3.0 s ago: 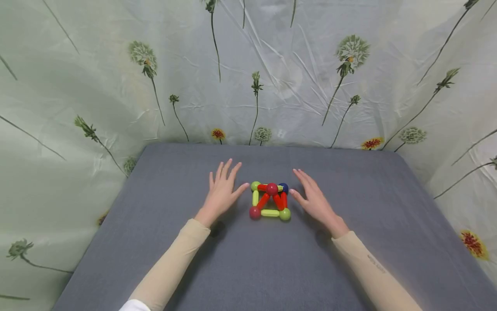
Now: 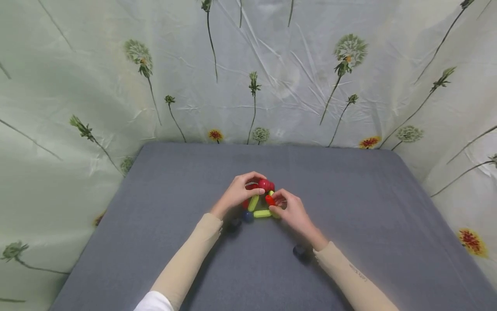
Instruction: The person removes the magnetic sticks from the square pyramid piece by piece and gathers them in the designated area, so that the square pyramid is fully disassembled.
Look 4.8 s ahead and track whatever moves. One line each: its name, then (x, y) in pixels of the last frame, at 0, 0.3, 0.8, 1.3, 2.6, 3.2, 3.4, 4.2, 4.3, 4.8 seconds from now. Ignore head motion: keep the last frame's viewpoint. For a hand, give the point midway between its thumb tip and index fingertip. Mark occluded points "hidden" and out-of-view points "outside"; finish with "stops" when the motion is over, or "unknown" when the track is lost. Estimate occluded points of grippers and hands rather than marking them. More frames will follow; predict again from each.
red magnetic ball: (264, 185) (265, 191) (265, 190) (249, 170) stops
green magnetic ball: (276, 213) (276, 220) stops
red magnetic stick: (254, 187) (253, 190) (252, 190) (253, 192) (255, 190) (229, 172) (220, 170) stops
red magnetic stick: hidden hidden hidden (270, 194) (270, 194) (270, 194) (270, 194) (269, 192) (265, 189) (223, 176)
red magnetic stick: (270, 200) (269, 209) stops
yellow-green magnetic stick: (272, 194) (274, 204) stops
left hand: (264, 186) (264, 192) (264, 190) (248, 170) (252, 190) (229, 173) (218, 171) (268, 192) (265, 190) (215, 175)
right hand: (269, 204) (272, 194) (268, 197) (271, 195) stops

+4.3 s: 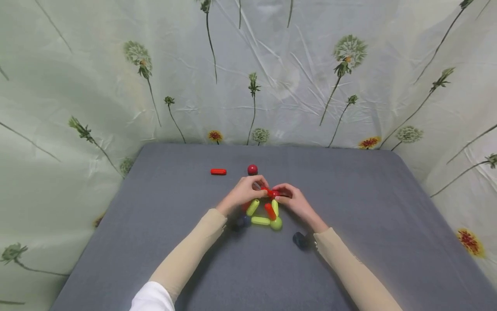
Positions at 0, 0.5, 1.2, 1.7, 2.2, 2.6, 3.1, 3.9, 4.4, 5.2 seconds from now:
red magnetic stick: (266, 190) (223, 177) (218, 175) stops
yellow-green magnetic stick: (252, 207) (252, 207) (252, 207) (253, 204) (220, 182) stops
red magnetic stick: (270, 211) (270, 211) (270, 211) (270, 211) (270, 211) (270, 211) (270, 212) (230, 189) (218, 185) (216, 185)
left hand: (265, 191) (215, 176) (242, 191) (254, 204) (214, 181) (209, 179) (266, 210) (225, 189) (211, 184) (249, 197)

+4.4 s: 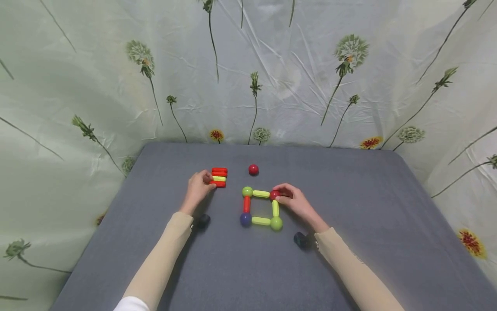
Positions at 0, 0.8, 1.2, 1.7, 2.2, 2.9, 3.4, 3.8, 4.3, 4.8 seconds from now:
green magnetic ball: (247, 192) (248, 193) (243, 178) (243, 173) stops
yellow-green magnetic stick: (261, 194) (261, 194) (261, 194) (261, 194) (262, 196) (217, 188) stops
red magnetic stick: (247, 205) (247, 205) (247, 205) (247, 205) (247, 205) (247, 205) (248, 206) (244, 202) (217, 193) (217, 193)
left hand: (212, 183) (250, 196) (244, 177) (243, 172) (258, 195) (212, 189) (248, 205) (244, 204) (212, 193) (237, 210)

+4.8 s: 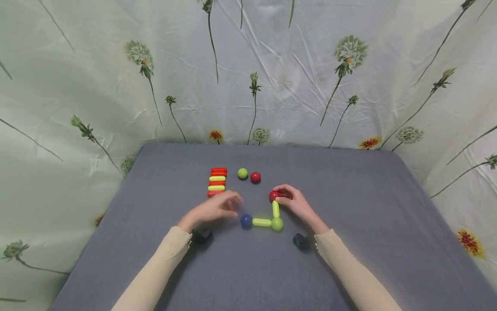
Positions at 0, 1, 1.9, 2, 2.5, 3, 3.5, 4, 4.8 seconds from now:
red magnetic ball: (274, 196) (273, 196) (274, 196) (273, 196) (274, 197) (278, 200) (282, 205) stops
green magnetic ball: (277, 225) (277, 225) (277, 225) (277, 225) (277, 225) (261, 222) (254, 210) (235, 181) (236, 180)
blue magnetic ball: (246, 221) (246, 183) stops
yellow-green magnetic stick: (262, 222) (262, 222) (261, 222) (261, 221) (219, 201) stops
left hand: (236, 211) (246, 184) (262, 224) (260, 223) (215, 202) (232, 205) (256, 213) (234, 181) (255, 196)
right hand: (272, 196) (273, 196) (273, 196) (273, 196) (273, 196) (275, 200) (278, 206) stops

